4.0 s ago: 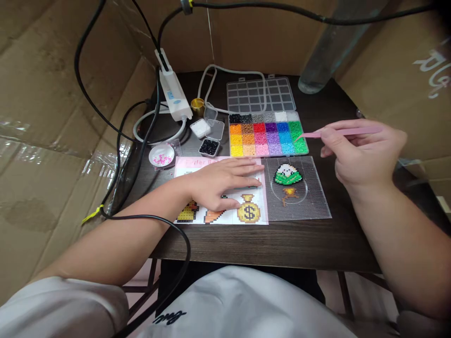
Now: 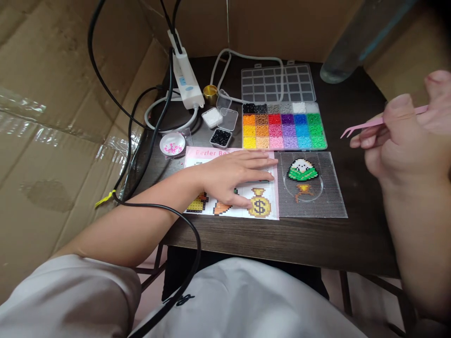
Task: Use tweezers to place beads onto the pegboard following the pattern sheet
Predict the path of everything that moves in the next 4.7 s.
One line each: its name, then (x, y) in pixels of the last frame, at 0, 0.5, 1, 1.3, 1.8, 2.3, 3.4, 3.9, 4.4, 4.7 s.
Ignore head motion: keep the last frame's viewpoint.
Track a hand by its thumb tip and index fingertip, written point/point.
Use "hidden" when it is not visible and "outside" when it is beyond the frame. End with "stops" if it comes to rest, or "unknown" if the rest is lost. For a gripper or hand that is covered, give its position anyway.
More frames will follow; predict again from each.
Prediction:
pink tweezers: (384, 120) (380, 120) (402, 105) (404, 103) (376, 106) (359, 116) (355, 120) (330, 126) (301, 120) (286, 108)
right hand: (380, 97)/(423, 77) (383, 87)/(373, 108) (422, 78)/(404, 100) (432, 69)/(407, 104) (397, 92)/(383, 101) (357, 105)/(358, 109) (344, 113)/(340, 114) (315, 125)/(309, 128) (289, 122)/(281, 123) (276, 107)/(272, 110)

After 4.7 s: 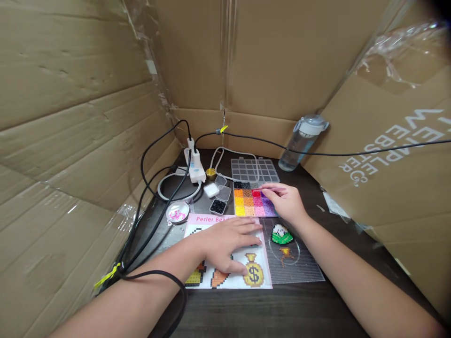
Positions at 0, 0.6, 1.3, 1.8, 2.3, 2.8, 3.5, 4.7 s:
pink tweezers: (268, 190) (267, 190) (266, 191) (266, 192) (266, 192) (291, 187) (313, 266) (316, 270)
right hand: (262, 190)/(259, 190) (259, 189)/(256, 191) (259, 191)/(256, 192) (259, 191)/(256, 193) (260, 190)/(257, 192) (281, 186)/(281, 187) (316, 269)/(314, 265) (307, 270)/(302, 267)

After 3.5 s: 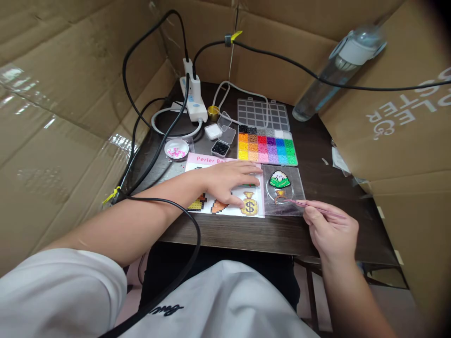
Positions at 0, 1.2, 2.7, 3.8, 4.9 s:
pink tweezers: (302, 203) (303, 206) (302, 206) (273, 129) (267, 133)
right hand: (303, 205)/(302, 203) (295, 206)/(291, 204) (298, 204)/(295, 201) (262, 126)/(259, 130) (257, 131)/(254, 134)

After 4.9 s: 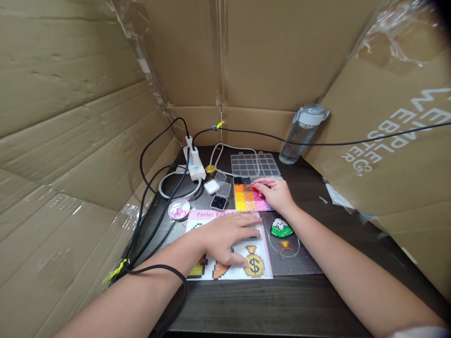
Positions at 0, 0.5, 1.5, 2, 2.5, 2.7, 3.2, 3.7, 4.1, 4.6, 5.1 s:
pink tweezers: (262, 183) (262, 184) (319, 263) (315, 264) (315, 264) (316, 264) (316, 264) (320, 265) (320, 266) (291, 186) (261, 185)
right hand: (253, 184)/(251, 185) (252, 184)/(252, 185) (313, 262)/(309, 260) (311, 264)/(306, 261) (309, 264)/(304, 260) (310, 265)/(304, 261) (310, 265)/(306, 261) (312, 264)/(311, 259) (311, 263)/(309, 260) (284, 189)/(282, 188) (252, 184)/(252, 186)

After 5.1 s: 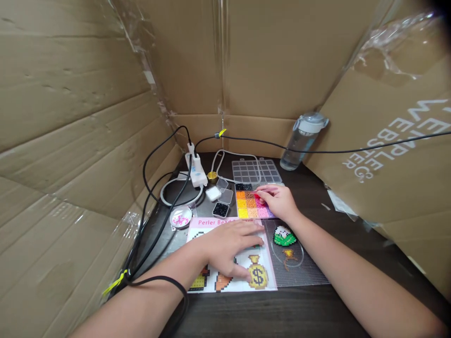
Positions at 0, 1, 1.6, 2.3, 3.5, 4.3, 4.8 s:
pink tweezers: (264, 192) (263, 194) (272, 187) (340, 239) (377, 252) (403, 266) (428, 255)
left hand: (251, 289)/(265, 247) (251, 287)/(265, 247) (251, 287)/(265, 246) (251, 277)/(265, 243) (252, 278)/(266, 243) (253, 275)/(272, 230) (252, 270)/(273, 231)
right hand: (255, 191)/(255, 193) (254, 191)/(256, 194) (266, 183)/(266, 185) (333, 236)/(332, 237) (384, 245)/(381, 247) (398, 254)/(397, 251) (433, 263)/(439, 260)

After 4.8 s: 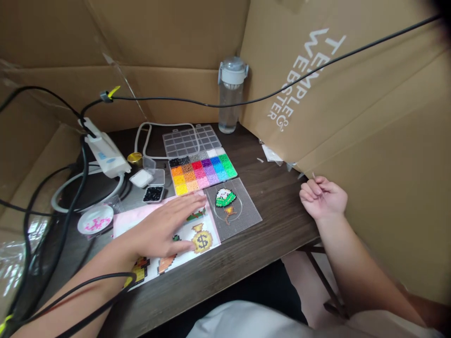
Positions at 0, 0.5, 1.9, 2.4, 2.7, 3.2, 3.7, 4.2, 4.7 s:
pink tweezers: (315, 181) (307, 182) (275, 219) (271, 227) (272, 230) (267, 226) (254, 184) (239, 170) (266, 157)
left hand: (194, 247)/(208, 203) (192, 251)/(208, 212) (199, 259)/(206, 217) (194, 259)/(205, 218) (194, 261)/(204, 220) (193, 266)/(202, 221) (193, 265)/(202, 221) (195, 257)/(202, 221) (129, 204)/(122, 223)
right hand: (317, 185)/(320, 182) (307, 187)/(310, 186) (279, 213)/(263, 207) (269, 226)/(256, 221) (270, 228)/(255, 223) (264, 231)/(252, 218) (261, 186)/(249, 175) (247, 167)/(237, 161) (280, 145)/(260, 147)

